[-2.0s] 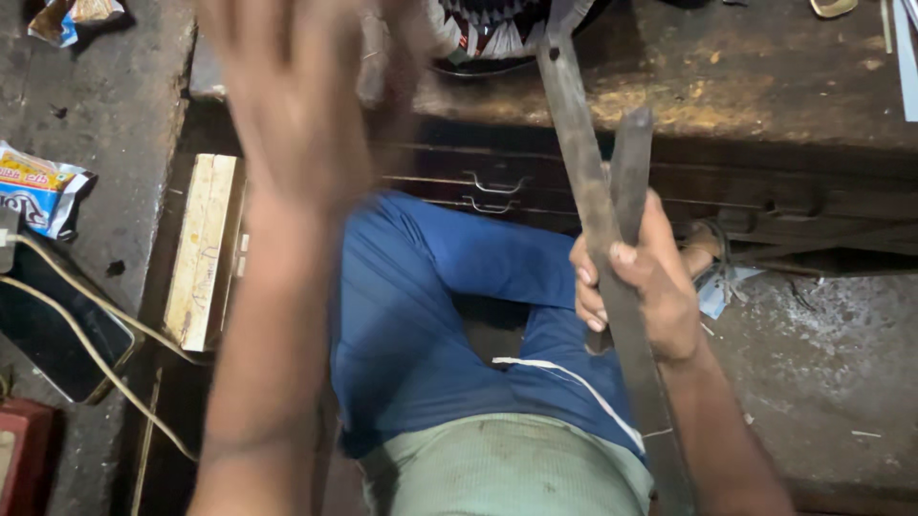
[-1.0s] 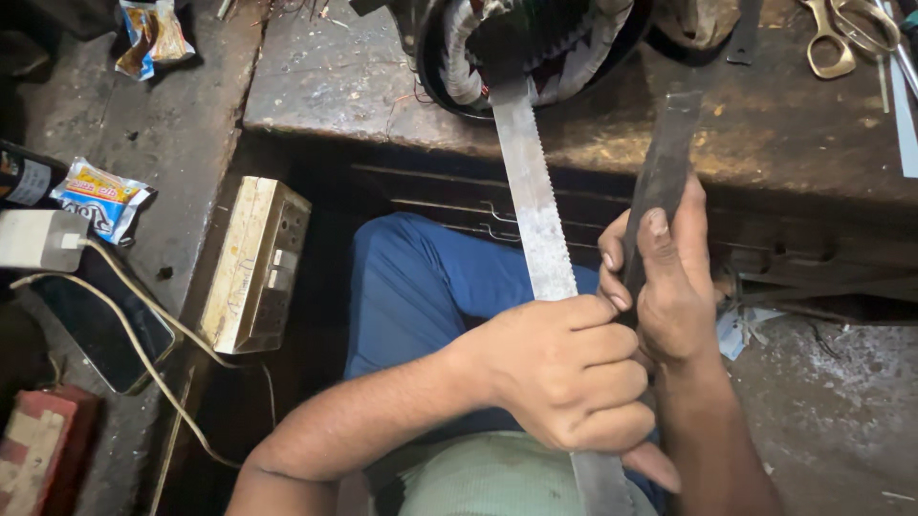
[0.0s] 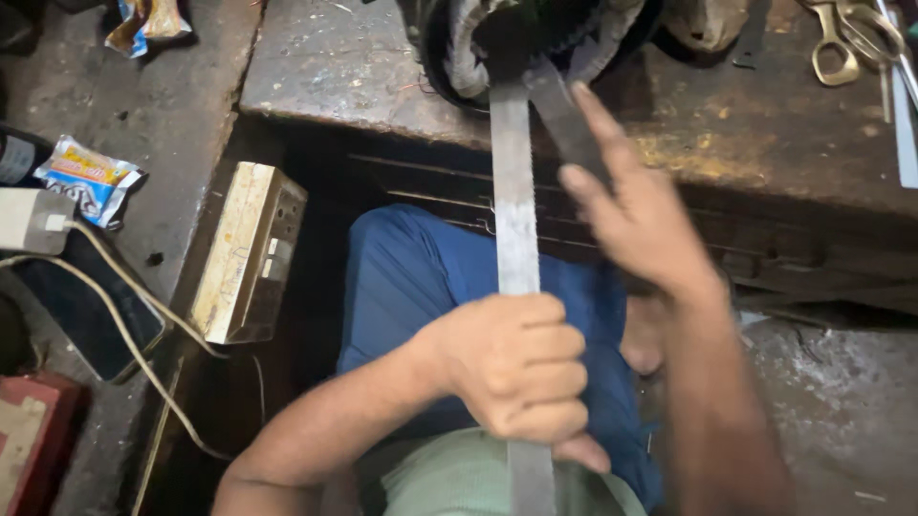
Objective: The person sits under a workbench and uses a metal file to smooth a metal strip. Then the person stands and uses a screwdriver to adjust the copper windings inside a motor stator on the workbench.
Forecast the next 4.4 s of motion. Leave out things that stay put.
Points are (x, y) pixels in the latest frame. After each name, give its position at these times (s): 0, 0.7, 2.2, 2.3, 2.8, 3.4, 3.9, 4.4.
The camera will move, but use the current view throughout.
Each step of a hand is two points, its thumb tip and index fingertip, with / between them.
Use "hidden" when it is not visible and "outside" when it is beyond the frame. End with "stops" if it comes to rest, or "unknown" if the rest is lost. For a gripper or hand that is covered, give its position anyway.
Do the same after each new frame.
long hacksaw blade: (519, 284) (519, 269) (536, 268) (536, 266) (530, 268) (547, 270) (554, 285) (554, 305)
short dark flat metal file: (581, 151) (666, 122) (752, 114) (765, 120) (735, 132) (653, 135) (591, 137) hidden
left hand: (608, 455)/(539, 405) (601, 408)/(535, 372) (624, 373)/(552, 343) (619, 381)/(550, 349) (617, 372)/(546, 343) (642, 355)/(565, 325) (651, 343)/(577, 320) (635, 336)/(576, 314)
right hand: (586, 180)/(627, 85) (627, 146)/(689, 59) (711, 125)/(797, 61) (731, 138)/(822, 80) (693, 151)/(779, 92) (622, 131)/(684, 35) (590, 160)/(612, 73) (613, 148)/(661, 66)

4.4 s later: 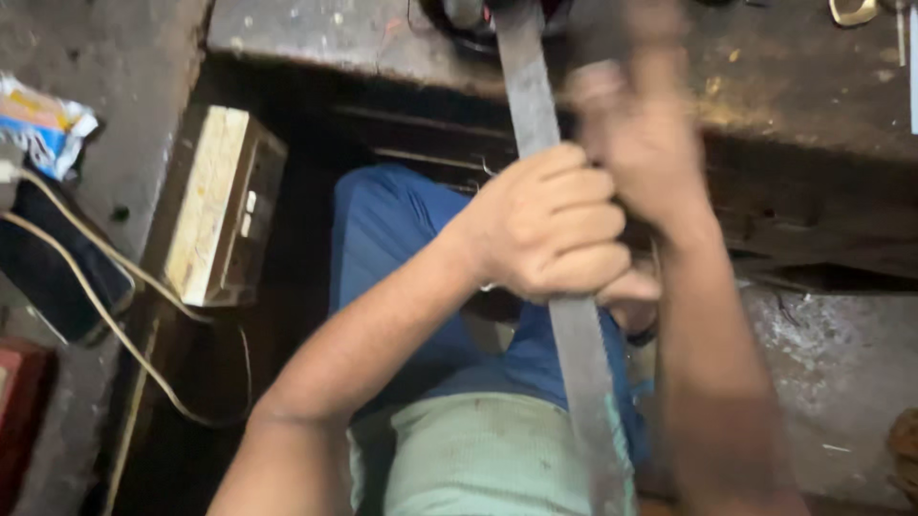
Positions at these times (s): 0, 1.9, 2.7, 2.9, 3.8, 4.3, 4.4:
long hacksaw blade: (562, 251) (588, 367) (593, 408) (616, 440) outside stops
short dark flat metal file: hidden (567, 327) (587, 366) (629, 445) outside stops
green ribbed motor stator: (495, 14) hidden hidden outside outside outside outside
right hand: (625, 84)/outside (571, 319)/(577, 270) (584, 364)/(607, 310) (608, 455)/(666, 385) outside (702, 151)/(745, 69) (701, 158)/(726, 103)

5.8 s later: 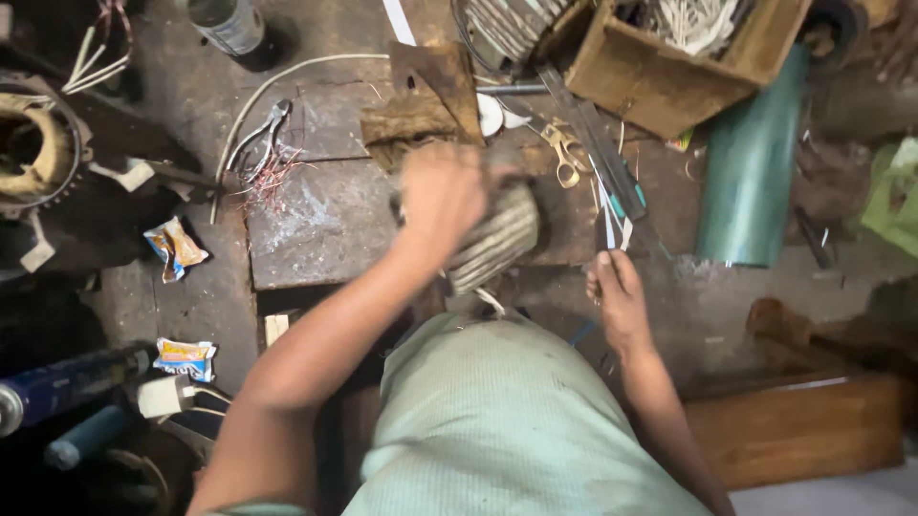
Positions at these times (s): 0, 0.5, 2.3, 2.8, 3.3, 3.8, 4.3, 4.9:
short dark flat metal file: (601, 251) hidden hidden hidden (561, 150) (593, 231) (474, 275) (461, 289)
green ribbed motor stator: (480, 229) (438, 204) (369, 169) (401, 163) (405, 152) (422, 145) (407, 150) (407, 150)
left hand: (509, 168)/(464, 167) (369, 200)/(345, 193) (343, 146)/(394, 170) (389, 164)/(425, 180) (408, 225)/(411, 227) (408, 189)/(397, 162) (431, 293)/(427, 285) (428, 275)/(409, 245)
right hand: (599, 256)/(588, 258) (487, 143)/(485, 139) unknown

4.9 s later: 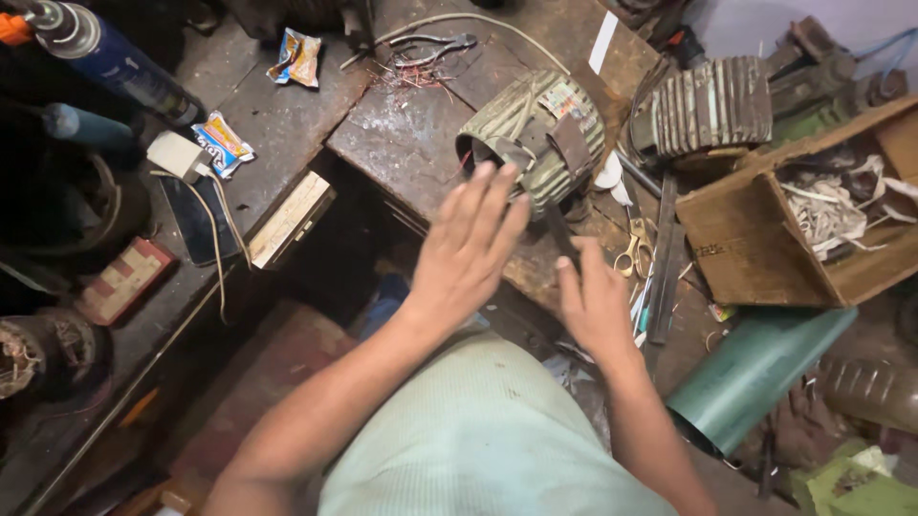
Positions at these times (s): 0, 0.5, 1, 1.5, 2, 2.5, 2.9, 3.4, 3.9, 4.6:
short dark flat metal file: (562, 239) (526, 243) (495, 245) hidden hidden hidden hidden (506, 214) stops
left hand: (495, 233)/(508, 196) (443, 250)/(453, 234) (444, 250)/(449, 238) (468, 259)/(469, 257) (422, 254)/(443, 232) (430, 267)/(445, 240) (466, 272)/(471, 245) (436, 259)/(446, 239) (444, 262)/(451, 243) (429, 296)/(454, 237)
right hand: (552, 255)/(557, 242) (495, 240)/(503, 235) (489, 240)/(496, 240) (496, 247)/(500, 235) (488, 246)/(496, 240) (479, 253)/(485, 245) (499, 241)/(505, 234) (498, 232)/(508, 232) (488, 238)/(496, 237) (495, 240)/(508, 238)

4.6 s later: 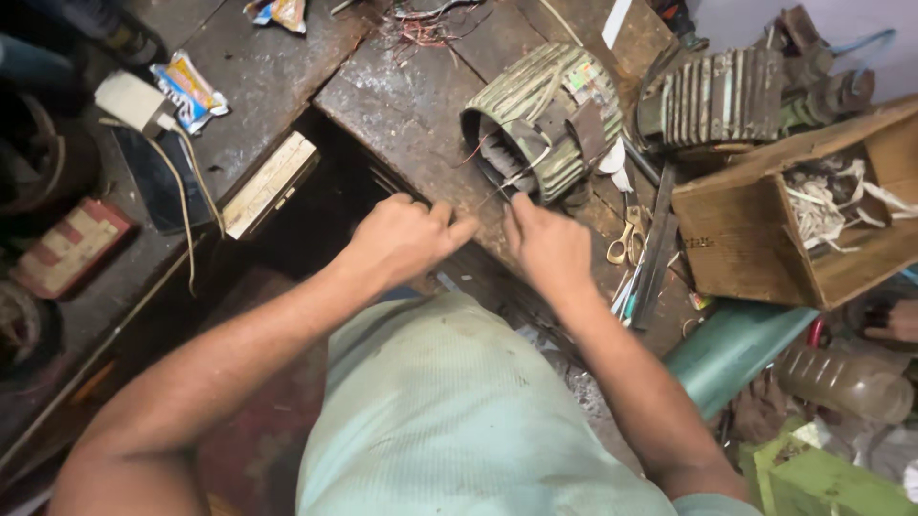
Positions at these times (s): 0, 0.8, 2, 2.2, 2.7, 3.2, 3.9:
short dark flat metal file: (511, 198) (526, 208) (510, 211) (550, 187) (517, 189) hidden hidden
left hand: (429, 280)/(460, 221) (480, 256)/(478, 226) (467, 239)/(470, 220) (461, 236)/(474, 210) (445, 242)/(455, 218) (466, 248)/(465, 230) (432, 234)/(447, 218)
right hand: (501, 226)/(516, 225) (510, 220)/(517, 217) (504, 226)/(511, 214) (528, 210)/(535, 206) (486, 217)/(500, 219) (498, 226)/(509, 217) (477, 223)/(487, 222)

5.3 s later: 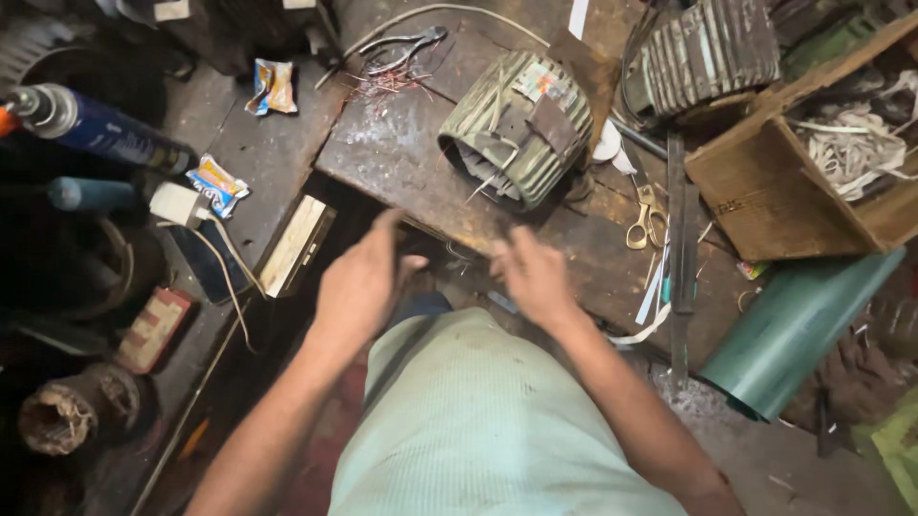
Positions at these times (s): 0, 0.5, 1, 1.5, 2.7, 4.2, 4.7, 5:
short dark flat metal file: (508, 232) (491, 181) (454, 222) hidden (454, 235) (460, 237) (492, 191) hidden
left hand: (416, 258)/(402, 216) (461, 136)/(458, 121) (424, 242)/(428, 225) (413, 245)/(416, 227) (421, 250)/(433, 226) (447, 252)/(448, 244) (426, 249)/(433, 239) (429, 251)/(434, 239)
right hand: (497, 245)/(505, 246) (507, 198)/(496, 178) (475, 216)/(488, 219) (456, 236)/(467, 237) (467, 231)/(474, 223) (473, 240)/(479, 228) (486, 226)/(495, 221) (472, 235)/(480, 230)

